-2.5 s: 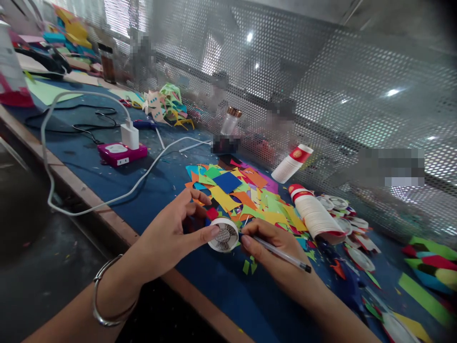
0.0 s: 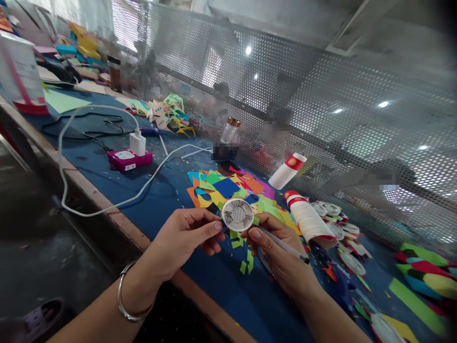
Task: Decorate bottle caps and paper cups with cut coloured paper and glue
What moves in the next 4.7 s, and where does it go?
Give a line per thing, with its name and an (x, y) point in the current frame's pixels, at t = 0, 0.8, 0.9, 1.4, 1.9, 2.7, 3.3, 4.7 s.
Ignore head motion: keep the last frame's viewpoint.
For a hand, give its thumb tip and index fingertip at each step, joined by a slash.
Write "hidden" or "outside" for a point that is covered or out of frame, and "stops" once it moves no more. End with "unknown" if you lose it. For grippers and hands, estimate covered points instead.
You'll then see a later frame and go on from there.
white round cap with pen drawing: (238, 214) (237, 217) (237, 216) (241, 214) (236, 218) (233, 221) (263, 210) hidden
clear pen with black tip: (283, 245) (282, 244) (282, 244) (285, 239) (282, 244) (272, 246) (303, 238) (378, 228)
left hand: (226, 224)/(225, 233) (228, 228)/(227, 238) (228, 227)/(227, 239) (228, 228)/(227, 239) (234, 229)/(228, 228) (224, 232)/(216, 231) (267, 224)/(247, 220) (273, 224)/(262, 223)
right hand: (248, 228)/(246, 229) (249, 226)/(245, 226) (249, 226)/(246, 227) (251, 224)/(249, 228) (247, 226)/(243, 226) (241, 228)/(237, 226) (267, 216)/(262, 217) (358, 219)/(356, 214)

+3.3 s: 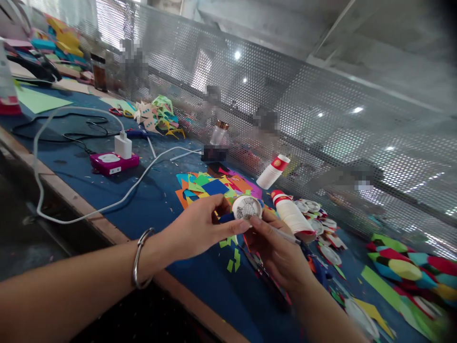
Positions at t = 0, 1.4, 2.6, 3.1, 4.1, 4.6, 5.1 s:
clear pen with black tip: (282, 233) (349, 222) hidden hidden hidden hidden hidden
dark scissors: (270, 279) (270, 279) (259, 265) (265, 236) (270, 222) stops
blue paper sheet: (215, 187) (215, 187) (215, 187) (217, 186) (254, 190) (257, 195) (257, 195)
left hand: (249, 222)/(233, 219) (257, 222)/(248, 221) (211, 179)/(210, 179) (217, 191)/(213, 182) (253, 191)/(256, 192) (257, 196)/(250, 203) (265, 201)/(260, 206)
right hand: (251, 215)/(247, 216) (333, 214)/(332, 210) (269, 276)/(270, 282) (265, 228)/(265, 238) (271, 215)/(266, 219) (274, 216)/(273, 234) (274, 217)/(267, 228)

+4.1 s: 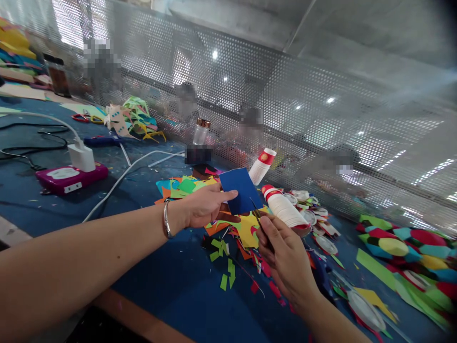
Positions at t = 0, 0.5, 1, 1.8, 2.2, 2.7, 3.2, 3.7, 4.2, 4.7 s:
blue paper sheet: (241, 191) (244, 197) (244, 197) (246, 204) (247, 206) (250, 213) (255, 221) (257, 225) (260, 231) (260, 235)
left hand: (240, 191)/(243, 192) (245, 197)/(237, 206) (253, 203)/(249, 208) (260, 216)/(243, 227) (256, 218)/(245, 229) (263, 225)/(258, 236) (263, 232)/(265, 243) (253, 205)/(240, 209) (256, 213)/(240, 214) (255, 218)/(239, 216)
right hand: (261, 217)/(257, 221) (265, 218)/(266, 237) (265, 219)/(259, 232) (264, 221)/(265, 238) (264, 222)/(264, 238) (269, 223)/(267, 240) (267, 224)/(266, 238) (267, 226)/(264, 234) (266, 226)/(259, 222) (265, 227)/(263, 235)

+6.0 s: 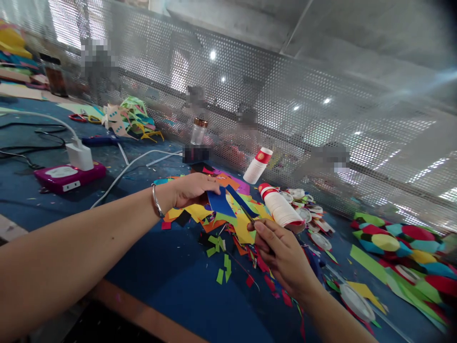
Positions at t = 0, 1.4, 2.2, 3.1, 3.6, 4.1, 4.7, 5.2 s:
dark scissors: (253, 227) (252, 237) (241, 244) (271, 149) (278, 141) (281, 140) (260, 189) (264, 194)
blue paper sheet: (220, 201) (178, 193) hidden (173, 190) stops
narrow blue paper strip: (242, 203) (236, 230) (212, 260) stops
red and white paper cup: (264, 157) (264, 157) (264, 157) (262, 157) (267, 150) (260, 145) (229, 184) (245, 187)
left hand: (226, 194)/(224, 194) (197, 182)/(197, 181) (220, 206)/(215, 210) (238, 241)/(236, 243) (236, 235)/(235, 236) (237, 207)/(235, 185) (236, 198)/(230, 179) (246, 195)/(242, 179)
right hand: (256, 221)/(252, 231) (238, 236)/(245, 243) (226, 250)/(234, 256) (265, 150)/(268, 146) (272, 141)/(275, 136) (269, 143)/(271, 142) (250, 191)/(250, 191) (256, 197)/(257, 199)

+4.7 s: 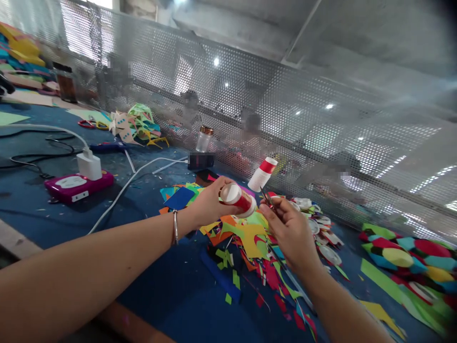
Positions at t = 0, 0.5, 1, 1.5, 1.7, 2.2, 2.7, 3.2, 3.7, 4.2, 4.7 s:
dark scissors: (269, 203) (274, 208) (277, 207) (262, 228) (261, 227) (258, 228) (258, 227) (258, 228) (259, 229) stops
red and white paper cup: (239, 199) (256, 204) (255, 194) (255, 193) (254, 193) (252, 195) (251, 193) (249, 193) (251, 195) (251, 199) (251, 200)
left hand: (245, 212)/(238, 191) (256, 210)/(250, 192) (249, 205)/(242, 186) (252, 208)/(246, 195) (250, 207)/(246, 197) (248, 207)/(241, 192) (247, 205)/(237, 193) (246, 205)/(235, 193) (247, 206)/(237, 192) (245, 209)/(241, 197) (245, 210)/(241, 198)
right hand: (260, 205)/(259, 204) (265, 211)/(266, 213) (270, 211)/(270, 206) (262, 212)/(257, 229) (260, 213)/(254, 228) (257, 214)/(249, 227) (257, 213)/(249, 226) (256, 214)/(249, 228) stops

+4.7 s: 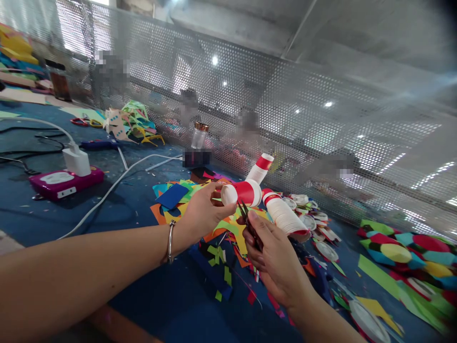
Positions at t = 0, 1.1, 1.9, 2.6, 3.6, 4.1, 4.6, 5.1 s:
red and white paper cup: (242, 193) (252, 199) (251, 199) (254, 194) (250, 198) (253, 199) (248, 193) (253, 199)
left hand: (237, 204)/(234, 193) (249, 213)/(240, 200) (248, 204)/(236, 199) (250, 206)/(240, 195) (247, 206)/(237, 198) (248, 212)/(240, 198) (244, 203)/(233, 190) (252, 216)/(240, 200)
right hand: (249, 210)/(242, 225) (254, 207)/(248, 225) (252, 208)/(249, 225) (256, 210)/(251, 226) (250, 210)/(252, 229) (252, 210)/(252, 229) (251, 210)/(249, 228) (255, 209)/(254, 229)

